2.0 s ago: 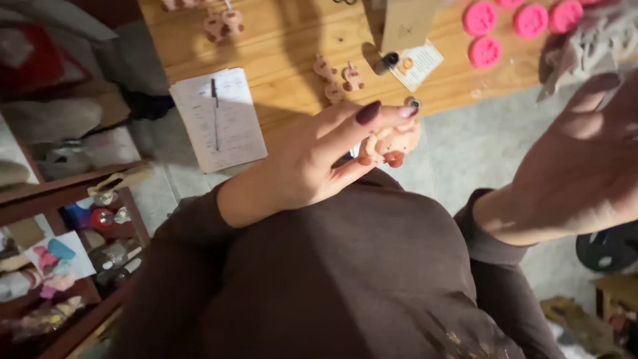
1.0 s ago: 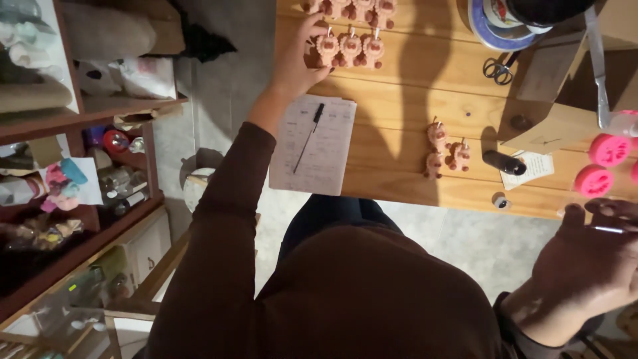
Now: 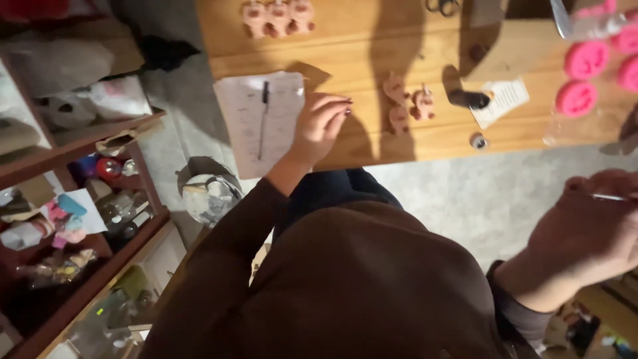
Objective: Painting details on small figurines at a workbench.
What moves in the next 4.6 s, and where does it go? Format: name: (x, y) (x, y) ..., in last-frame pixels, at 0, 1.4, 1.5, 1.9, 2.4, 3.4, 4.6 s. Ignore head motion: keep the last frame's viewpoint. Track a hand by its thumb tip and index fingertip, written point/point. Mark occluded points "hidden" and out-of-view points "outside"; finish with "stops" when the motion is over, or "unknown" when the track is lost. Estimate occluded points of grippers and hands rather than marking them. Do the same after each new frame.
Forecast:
pink lion figurine candle: (399, 120) outside outside outside outside outside outside
thin dark paintbrush: (614, 197) outside outside outside outside outside outside
left hand: (347, 114)/(347, 105) outside outside outside outside outside outside
right hand: outside/(620, 198) outside outside outside outside outside outside

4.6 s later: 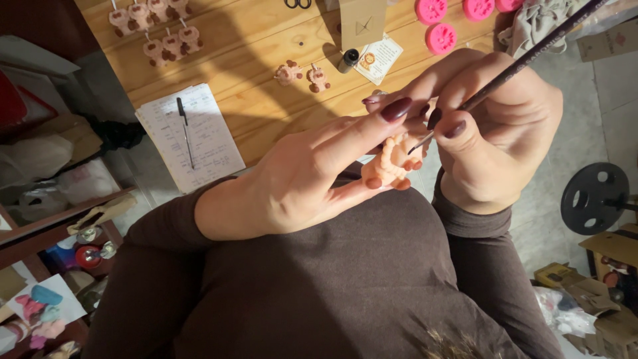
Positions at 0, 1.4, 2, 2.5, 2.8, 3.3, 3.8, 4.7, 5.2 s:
thin dark paintbrush: (518, 66) (516, 67) (515, 69) (515, 69) (516, 69) (549, 72) (568, 96) stops
left hand: (395, 189)/(397, 111) (394, 188)/(402, 105) (394, 187)/(390, 108) (395, 182)/(397, 103) (397, 184)/(390, 111) (381, 168)/(382, 102) (394, 172)/(363, 91) (396, 181)/(358, 94) (394, 182)/(359, 96)
right hand: (451, 118)/(446, 114) (459, 111)/(454, 101) (448, 114)/(448, 109) (452, 120)/(447, 115) (456, 121)/(450, 116) (493, 124)/(476, 115) (495, 139)/(480, 122) (497, 137)/(480, 114) (498, 139)/(481, 120)

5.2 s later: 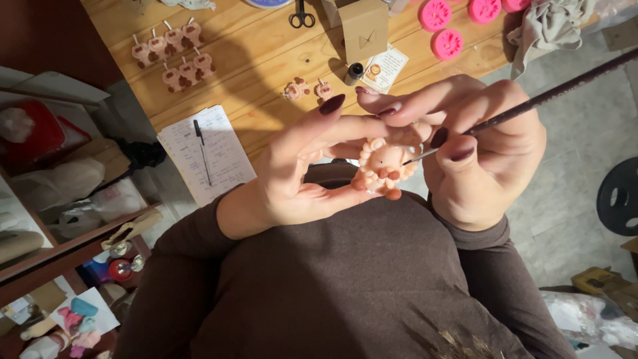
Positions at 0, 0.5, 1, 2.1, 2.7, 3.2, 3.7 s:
pink lion figurine candle: (385, 167) (386, 165) (385, 163) (387, 164) (391, 166) (380, 160) (355, 127)
thin dark paintbrush: (528, 105) (528, 104) (526, 105) (525, 107) (538, 116) (536, 108) (590, 91)
left hand: (385, 190)/(331, 114) (385, 189)/(329, 115) (382, 189)/(333, 115) (386, 187)/(329, 109) (384, 181)/(334, 129) (381, 178)/(342, 142) (364, 134)/(322, 88)
right hand: (462, 147)/(456, 128) (463, 144)/(456, 128) (459, 143)/(453, 130) (462, 146)/(455, 130) (509, 167)/(479, 139) (516, 137)/(487, 122) (627, 76)/(598, 47)

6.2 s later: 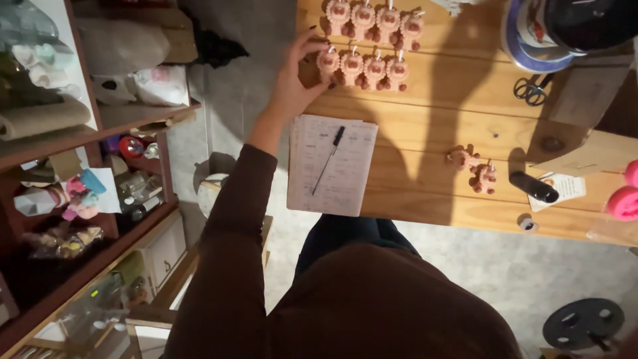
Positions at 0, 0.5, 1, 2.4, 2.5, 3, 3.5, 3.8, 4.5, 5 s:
pink lion figurine candle: (485, 178) (485, 178) (485, 178) outside outside outside outside outside outside outside
left hand: (328, 80)/(312, 31) (336, 88)/(323, 41) (441, 172)/(457, 141) outside outside outside outside outside outside outside

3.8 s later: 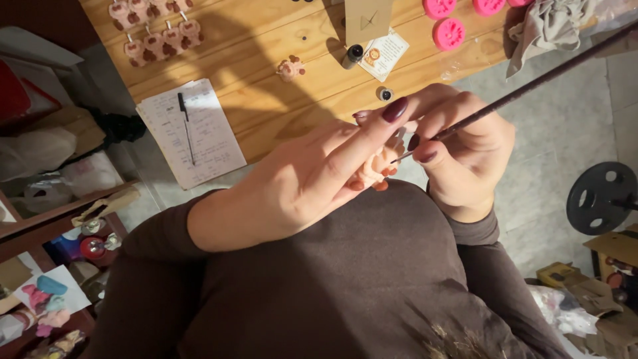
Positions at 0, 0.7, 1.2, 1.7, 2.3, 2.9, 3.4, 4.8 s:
pink lion figurine candle: (377, 167) (373, 168) (373, 167) (373, 165) (373, 164) (336, 130) (343, 121) (344, 123)
thin dark paintbrush: (513, 96) (505, 97) (502, 96) (503, 98) (499, 99) (524, 109) (457, 114) (425, 117)
left hand: (372, 177)/(390, 109) (374, 182)/(384, 111) (375, 184)/(381, 111) (376, 182)/(383, 108) (374, 178)/(381, 106) (339, 150)/(326, 75) (343, 136)/(339, 94) (346, 131)/(347, 105)
right hand: (423, 149)/(427, 136) (412, 150)/(421, 133) (414, 147)/(422, 134) (416, 146)/(423, 133) (415, 146)/(422, 132) (481, 105)/(484, 106) (419, 103)/(420, 104) (395, 98)/(396, 100)

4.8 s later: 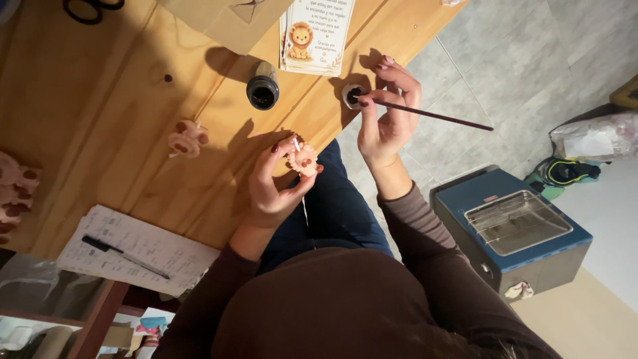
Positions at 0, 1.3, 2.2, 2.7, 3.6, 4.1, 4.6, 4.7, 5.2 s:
pink lion figurine candle: (302, 159) outside outside outside outside outside outside outside outside

